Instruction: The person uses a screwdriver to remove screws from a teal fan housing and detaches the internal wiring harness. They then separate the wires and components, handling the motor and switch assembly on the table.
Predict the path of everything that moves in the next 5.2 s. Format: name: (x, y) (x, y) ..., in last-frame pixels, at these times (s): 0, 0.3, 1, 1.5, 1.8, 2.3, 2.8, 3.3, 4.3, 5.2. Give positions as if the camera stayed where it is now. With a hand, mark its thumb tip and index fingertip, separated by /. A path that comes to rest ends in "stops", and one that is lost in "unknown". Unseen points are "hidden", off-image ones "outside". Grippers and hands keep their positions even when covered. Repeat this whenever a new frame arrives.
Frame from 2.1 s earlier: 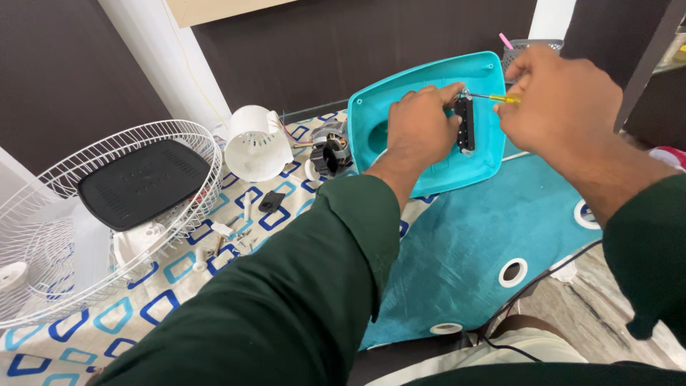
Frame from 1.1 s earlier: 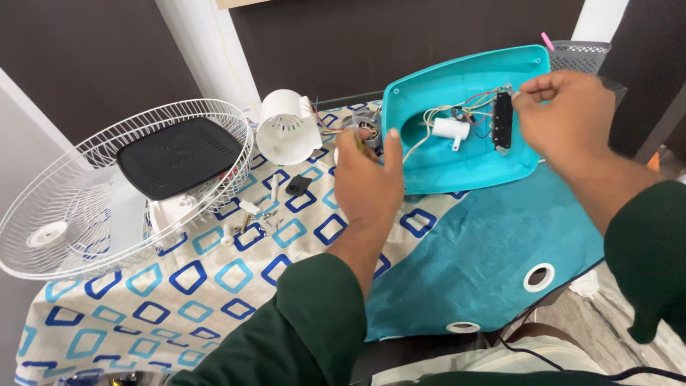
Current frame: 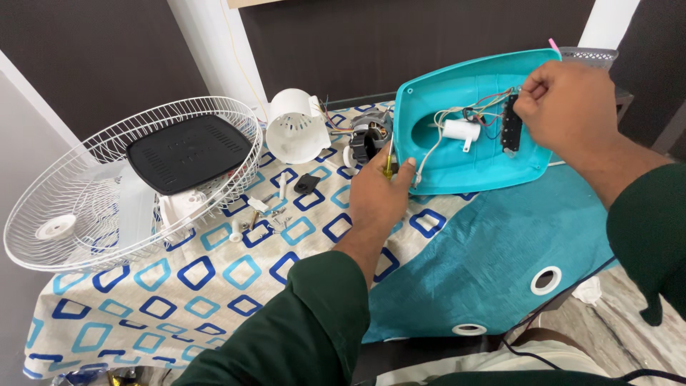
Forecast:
yellow screwdriver: (389, 162) (389, 162) (390, 163) (392, 162) (366, 157) (515, 159) (555, 103) (553, 104) (550, 101) (574, 100)
left hand: (413, 161)/(398, 137) (414, 160)/(398, 138) (415, 163)/(401, 138) (413, 164)/(400, 139) (381, 142)/(371, 142) (511, 110)/(529, 108) (515, 107)/(517, 73) (518, 106)/(519, 87) (518, 97)/(520, 91) (521, 100)/(535, 93)
right hand: (524, 97)/(532, 95) (526, 96)/(534, 91) (527, 94)/(533, 103) (524, 96)/(534, 94) (521, 111)/(536, 100) (520, 138)/(497, 165) (565, 113)/(573, 136) (565, 110)/(566, 120) (559, 99)/(576, 97) (567, 100)/(589, 83)

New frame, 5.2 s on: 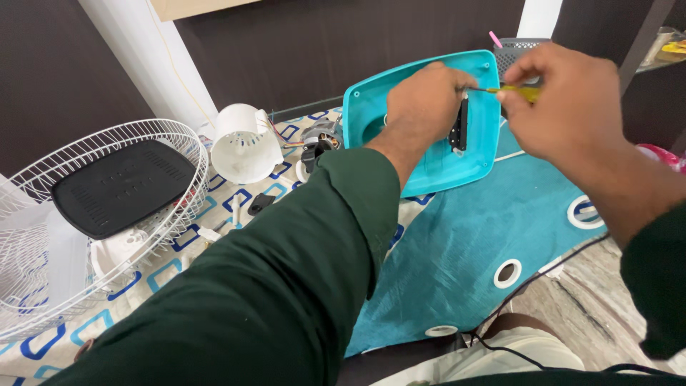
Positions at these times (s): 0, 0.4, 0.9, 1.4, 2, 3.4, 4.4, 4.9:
yellow screwdriver: (510, 92) (509, 149) (508, 170) (504, 172) (488, 166) (293, 198) (298, 204) (298, 204)
left hand: (462, 94)/(476, 87) (465, 93)/(466, 86) (465, 90)/(470, 87) (469, 89)/(461, 80) (455, 186)/(450, 181) (208, 285)/(199, 261) (358, 210)/(346, 178) (375, 189)/(364, 173)
right hand: (505, 93)/(522, 75) (525, 150)/(538, 145) (522, 161)/(520, 165) (514, 163)/(517, 167) (499, 173)/(517, 169) (304, 230)/(298, 207) (463, 134)/(491, 108) (455, 124)/(478, 120)

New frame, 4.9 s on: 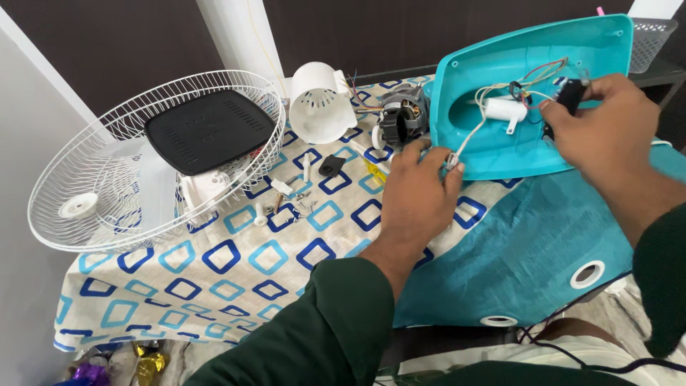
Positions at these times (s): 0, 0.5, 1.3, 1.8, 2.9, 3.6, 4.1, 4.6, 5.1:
black push-button switch assembly: (565, 105) (542, 164) (534, 198) (492, 245) (388, 231) (361, 245) (370, 237) (382, 236) (381, 236)
white cylindrical capacitor: (506, 110) (487, 183) (483, 185) (437, 204) (428, 207) (443, 207) (471, 216) (474, 199) (468, 202)
white cable with coloured wires: (481, 102) (480, 134) (485, 146) (465, 161) (435, 156) (437, 167) (440, 172) (443, 170) (449, 172)
left hand: (460, 169)/(448, 151) (450, 168)/(442, 162) (438, 203)/(407, 168) (447, 238)/(407, 197) (362, 210)/(385, 225) (340, 217)/(356, 229) (348, 213)/(377, 231) (361, 213)/(376, 222) (381, 227)/(356, 208)
right hand: (553, 111)/(581, 108) (523, 158)/(545, 157) (535, 176)/(516, 174) (496, 212)/(457, 210) (433, 225)/(437, 200) (436, 215)/(433, 201) (468, 218)/(452, 209) (463, 205)/(458, 181) (452, 219)/(465, 174)

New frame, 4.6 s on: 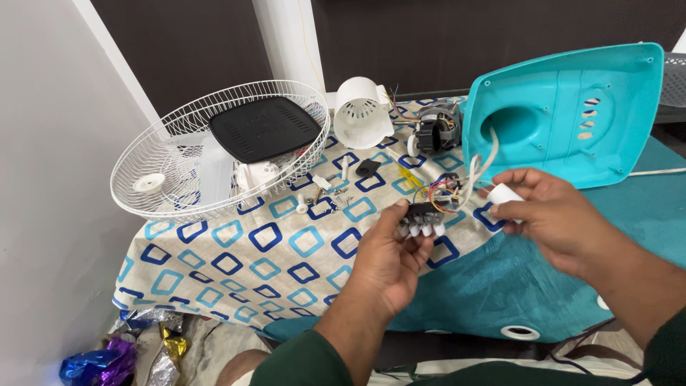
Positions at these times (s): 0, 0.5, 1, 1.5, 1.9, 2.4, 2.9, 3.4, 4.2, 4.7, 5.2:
black push-button switch assembly: (422, 218) (421, 219) (414, 219) (423, 221) (421, 217) (427, 213) (425, 216) (425, 218) (415, 219) (404, 211) (399, 175)
white cylindrical capacitor: (507, 199) (501, 202) (494, 201) (488, 202) (488, 202) hidden hidden hidden (484, 195) (482, 200) (478, 195)
white cable with coloured wires: (477, 174) (482, 176) (485, 174) (487, 174) (485, 174) (489, 175) (491, 182) (495, 183) (486, 181) (480, 174) (474, 172)
left hand: (401, 202)/(413, 213) (419, 216)/(394, 200) (409, 210)/(387, 194) (405, 212)/(389, 198) (406, 209)/(387, 198) (419, 208)/(386, 194) (416, 207)/(385, 198) (414, 208)/(386, 203) (401, 206)/(380, 202) (395, 197)/(373, 193) (394, 178)/(390, 149)
right hand: (496, 204)/(492, 183) (484, 218)/(499, 177) (495, 191)/(492, 182) (527, 207)/(511, 192) (513, 202)/(506, 201) (465, 201)/(462, 192) (496, 179)/(488, 191) (508, 172)/(498, 198) (500, 194)/(494, 200) (478, 215)/(500, 191) (477, 206)/(491, 196)

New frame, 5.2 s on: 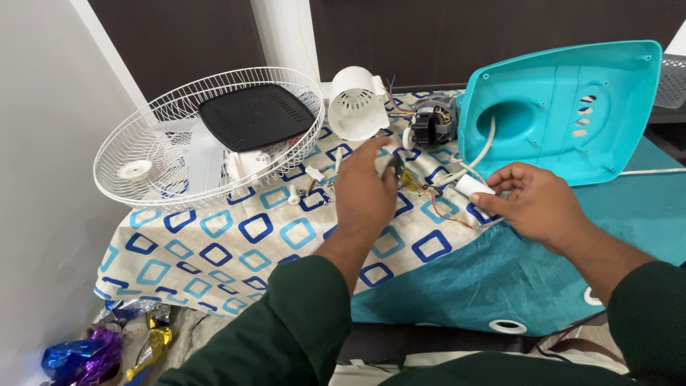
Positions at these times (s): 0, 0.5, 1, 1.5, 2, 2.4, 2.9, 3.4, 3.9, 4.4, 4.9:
black push-button switch assembly: (396, 167) (405, 198) (406, 198) (391, 184) (392, 181) (392, 179) (395, 195) (394, 194) (388, 189) (394, 195) (398, 198)
white cylindrical capacitor: (475, 189) (472, 193) (465, 193) (457, 192) (457, 192) (457, 192) (457, 192) hidden hidden hidden hidden
white cable with coloured wires: (472, 165) (466, 175) (458, 181) (461, 170) (460, 171) (456, 175) (454, 176) (435, 188) (443, 178) (442, 181) (448, 181)
left hand: (391, 170)/(387, 140) (430, 204)/(434, 194) (428, 197)/(427, 190) (404, 188)/(413, 170) (452, 182)/(455, 185) (388, 168)/(391, 182) (405, 203)/(407, 187) (415, 195)/(412, 190) (407, 186)/(405, 190) (413, 194)/(413, 193) (420, 204)/(417, 197)
right hand: (474, 200)/(488, 191) (472, 201)/(491, 191) (445, 208)/(451, 211) (477, 192)/(476, 184) (465, 193)/(459, 187) (476, 159)/(471, 155) (456, 193)/(450, 186) (436, 197)/(440, 186) (468, 173)/(461, 178) (424, 207)/(442, 204) (437, 194)/(438, 208)

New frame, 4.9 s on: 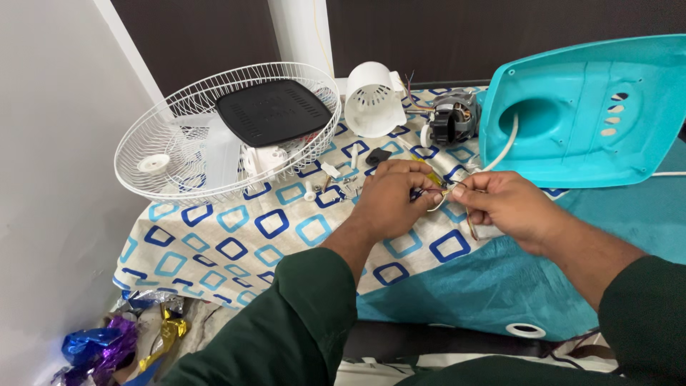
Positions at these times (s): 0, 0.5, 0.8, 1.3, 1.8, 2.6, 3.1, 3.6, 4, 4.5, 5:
black push-button switch assembly: (415, 194) (419, 192) (413, 191) (415, 189) (414, 189) (412, 186) (419, 188) (417, 184) (415, 181) (413, 177) (425, 188)
white cable with coloured wires: (467, 178) (475, 172) (472, 172) (459, 180) (461, 186) (463, 178) (455, 187) stops
left hand: (438, 201)/(434, 194) (433, 203)/(431, 195) (431, 193)/(428, 195) (438, 189)/(435, 190) (442, 198)/(435, 194) (436, 186)/(434, 189) (439, 196)/(439, 187) (439, 188)/(432, 191) (422, 177)/(422, 178) (448, 202)/(434, 191) (451, 207)/(442, 204)
right hand: (455, 192)/(456, 206) (466, 184)/(468, 200) (468, 185)/(472, 199) (466, 175)/(456, 183) (443, 203)/(449, 194) (464, 185)/(462, 166) (462, 193)/(460, 180) (466, 190)/(466, 180) (467, 192)/(469, 182) (463, 187)/(470, 182) (462, 194)/(471, 190)

